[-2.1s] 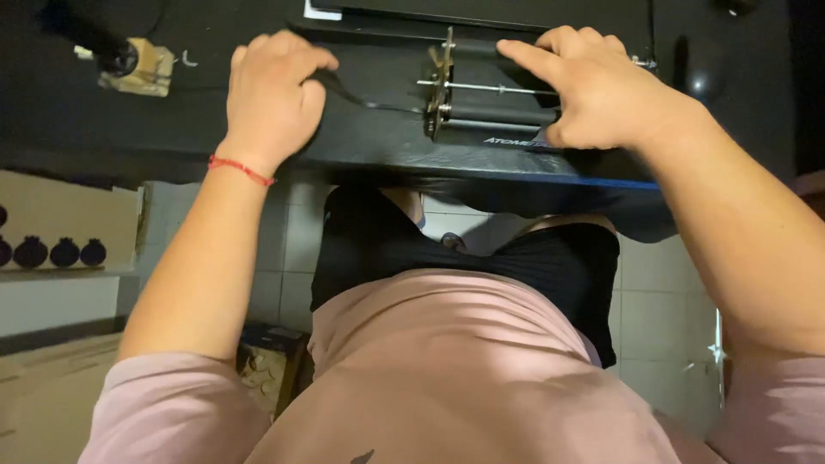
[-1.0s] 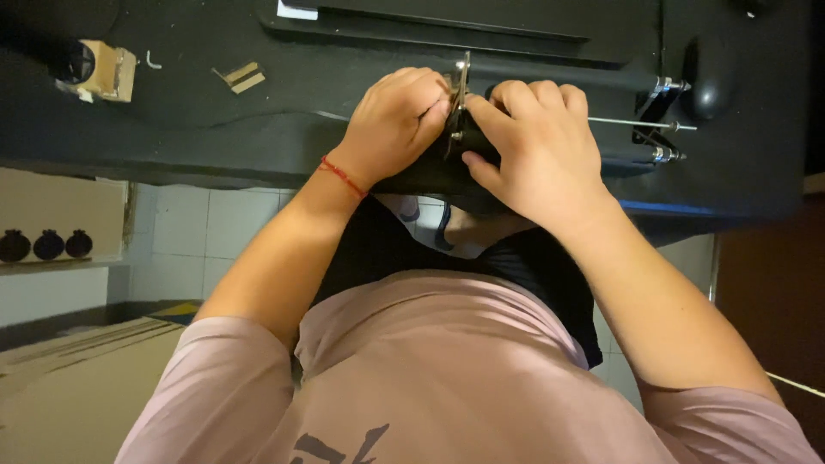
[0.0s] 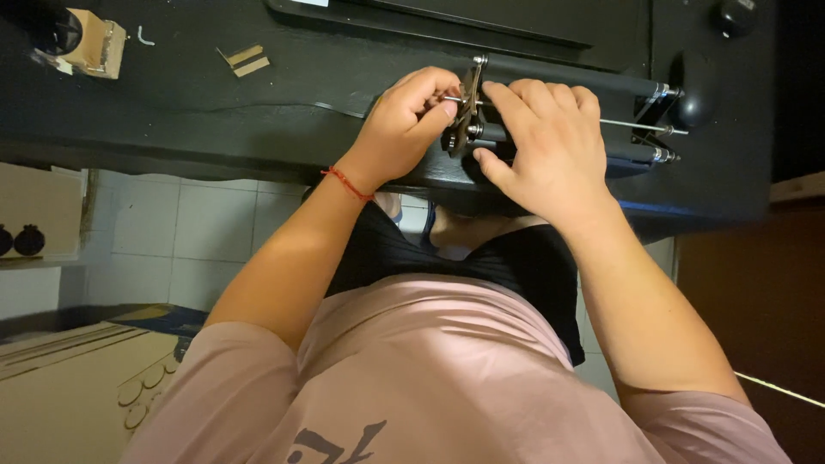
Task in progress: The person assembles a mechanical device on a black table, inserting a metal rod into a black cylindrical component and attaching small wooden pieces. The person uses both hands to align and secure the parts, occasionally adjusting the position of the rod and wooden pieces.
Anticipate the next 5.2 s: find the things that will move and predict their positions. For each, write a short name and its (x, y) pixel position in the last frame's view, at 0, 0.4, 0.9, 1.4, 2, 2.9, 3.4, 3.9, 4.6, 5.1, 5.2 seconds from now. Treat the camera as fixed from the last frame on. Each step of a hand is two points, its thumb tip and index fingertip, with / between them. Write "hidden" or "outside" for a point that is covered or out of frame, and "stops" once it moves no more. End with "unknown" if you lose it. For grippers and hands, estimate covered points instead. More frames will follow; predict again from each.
threaded metal rod: (606, 122) (606, 121) (607, 120) (605, 119) (604, 119) (532, 107) (553, 111) (551, 112) (576, 108) (567, 111) (562, 109)
left hand: (448, 106)/(456, 105) (440, 121)/(456, 108) (430, 125)/(458, 98) (430, 116)/(453, 110) (424, 116)/(446, 115) (433, 99)/(440, 93) (446, 101)/(455, 105) (453, 103)/(454, 103) (451, 94)/(451, 108) (450, 94)/(449, 109) (452, 94)/(454, 103)
right hand: (479, 156)/(490, 88) (480, 155)/(483, 98) (481, 154)/(484, 97) (482, 154)/(484, 97) (484, 153)/(486, 95) (548, 98)/(537, 82) (586, 115)/(577, 112) (589, 121)/(585, 115) (749, 96)/(741, 98) (678, 128)/(685, 144) (672, 135)/(682, 141)

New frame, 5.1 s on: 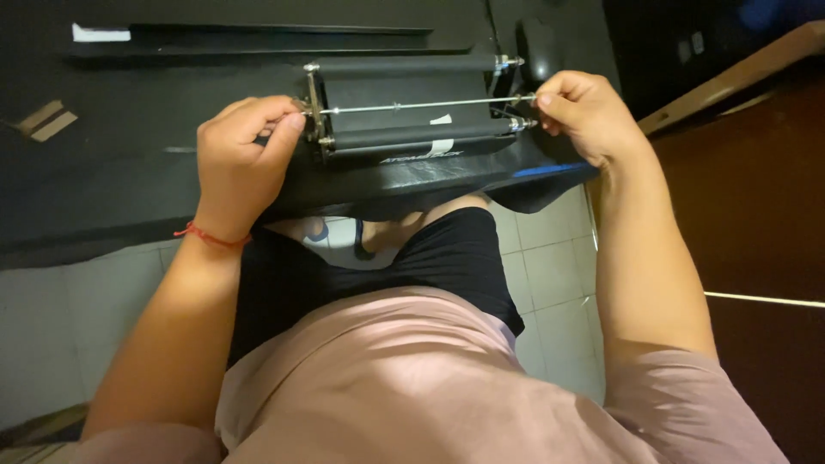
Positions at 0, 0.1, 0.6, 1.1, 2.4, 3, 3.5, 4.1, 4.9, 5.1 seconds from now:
Y-shaped slotted wooden piece: (311, 112) (308, 112) (301, 121) (302, 122) (300, 125) (300, 124) (292, 129) stops
right hand: (534, 96)/(544, 110) (531, 105)/(542, 108) (544, 98)/(550, 94) (552, 96)/(545, 94) (544, 101)/(549, 95) (562, 75)/(547, 96) (565, 73)/(549, 107) (542, 102)/(555, 102) (551, 98)/(557, 101) (551, 99)/(556, 102)

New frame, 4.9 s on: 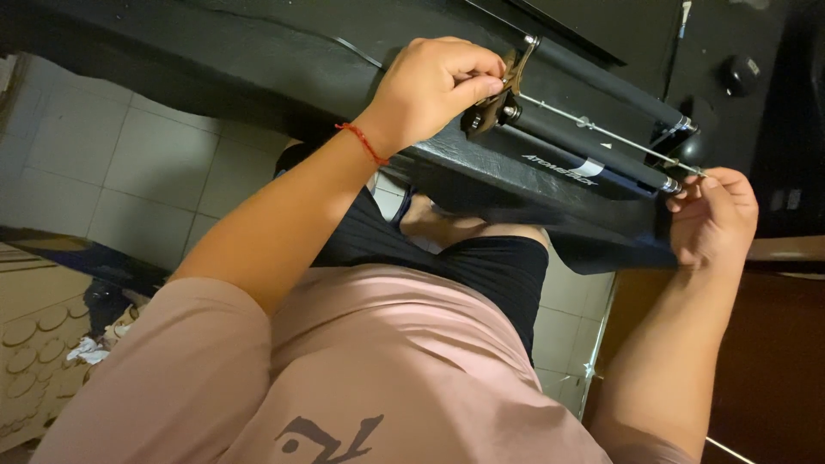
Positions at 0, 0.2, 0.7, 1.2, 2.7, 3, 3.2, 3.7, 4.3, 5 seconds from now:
threaded metal rod: (599, 130) (601, 130) (601, 125) (602, 124) (596, 125) (592, 125) (591, 126) (620, 126) stops
Y-shaped slotted wooden piece: (508, 80) (510, 79) (509, 73) (507, 75) hidden (377, 22) (389, 22) outside stops
left hand: (494, 82)/(493, 89) (496, 83)/(494, 88) (498, 91)/(491, 97) (489, 86)/(478, 102) unknown
right hand: (701, 176)/(706, 180) (701, 176)/(705, 181) (697, 176)/(699, 183) (695, 176)/(699, 182) (691, 179)/(690, 174) (689, 178)/(684, 174) (688, 180)/(688, 176) (686, 172)/(685, 172) stops

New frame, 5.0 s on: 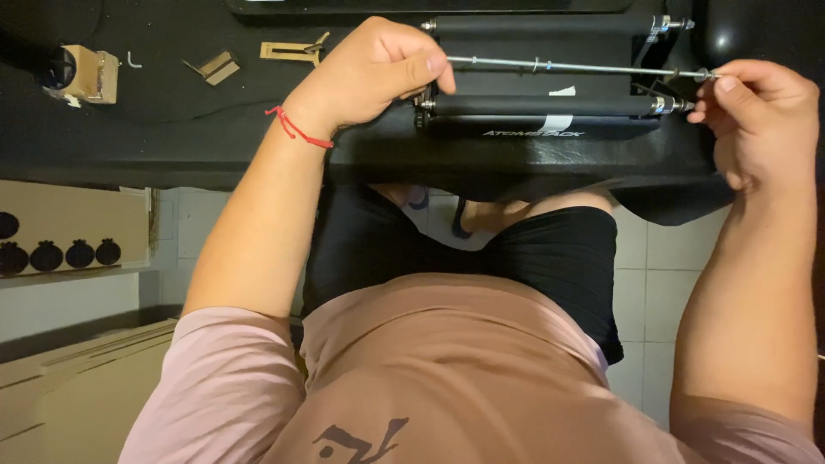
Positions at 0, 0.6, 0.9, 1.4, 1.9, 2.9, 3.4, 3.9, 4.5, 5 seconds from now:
left hand: (448, 58)/(460, 79) (450, 48)/(456, 56) (448, 42)/(477, 17) (449, 39)/(443, 91) (448, 37)/(472, 23) (440, 32)/(429, 88) (441, 43)/(441, 57) (442, 33)/(460, 1) (453, 83)/(456, 24) (446, 82)/(450, 24)

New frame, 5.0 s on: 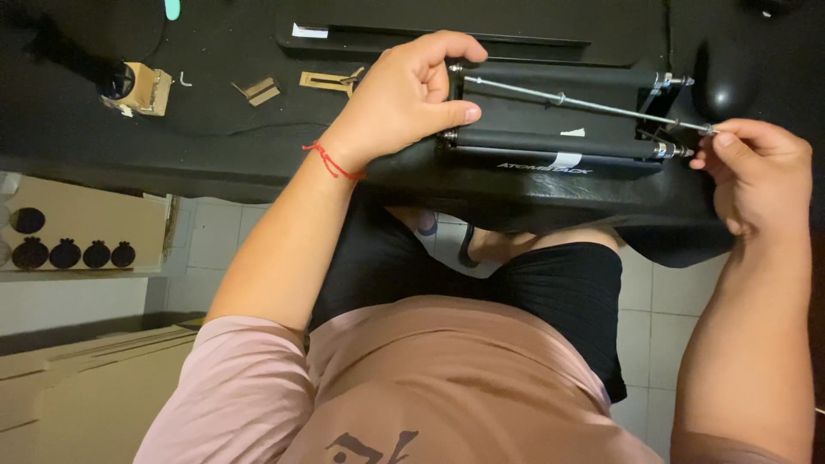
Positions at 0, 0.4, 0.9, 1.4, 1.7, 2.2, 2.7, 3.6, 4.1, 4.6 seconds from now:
left hand: (474, 114)/(481, 64) (477, 104)/(478, 92) (461, 68)/(491, 50) (472, 84)/(474, 83) (461, 77)/(486, 74) (462, 78)/(485, 75) (464, 75)/(460, 102) (457, 85)/(465, 89) (463, 94)/(473, 91) (467, 90)/(461, 98)

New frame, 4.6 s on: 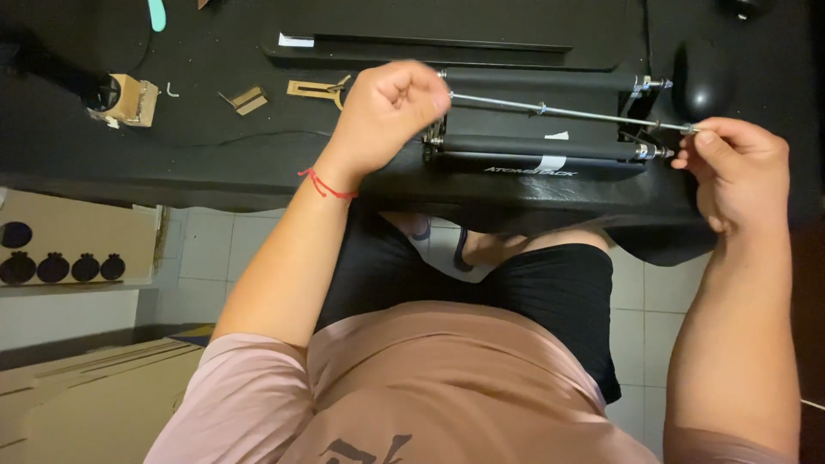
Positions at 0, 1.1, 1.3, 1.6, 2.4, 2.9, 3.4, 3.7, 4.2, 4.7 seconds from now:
left hand: (447, 98)/(443, 106) (436, 105)/(438, 117) (436, 86)/(438, 98) (438, 118)/(440, 123) (431, 98)/(444, 94) (441, 101)/(444, 109) (443, 79)/(420, 122) (438, 97)/(410, 128) (354, 109)/(353, 120) (322, 125)/(299, 136)

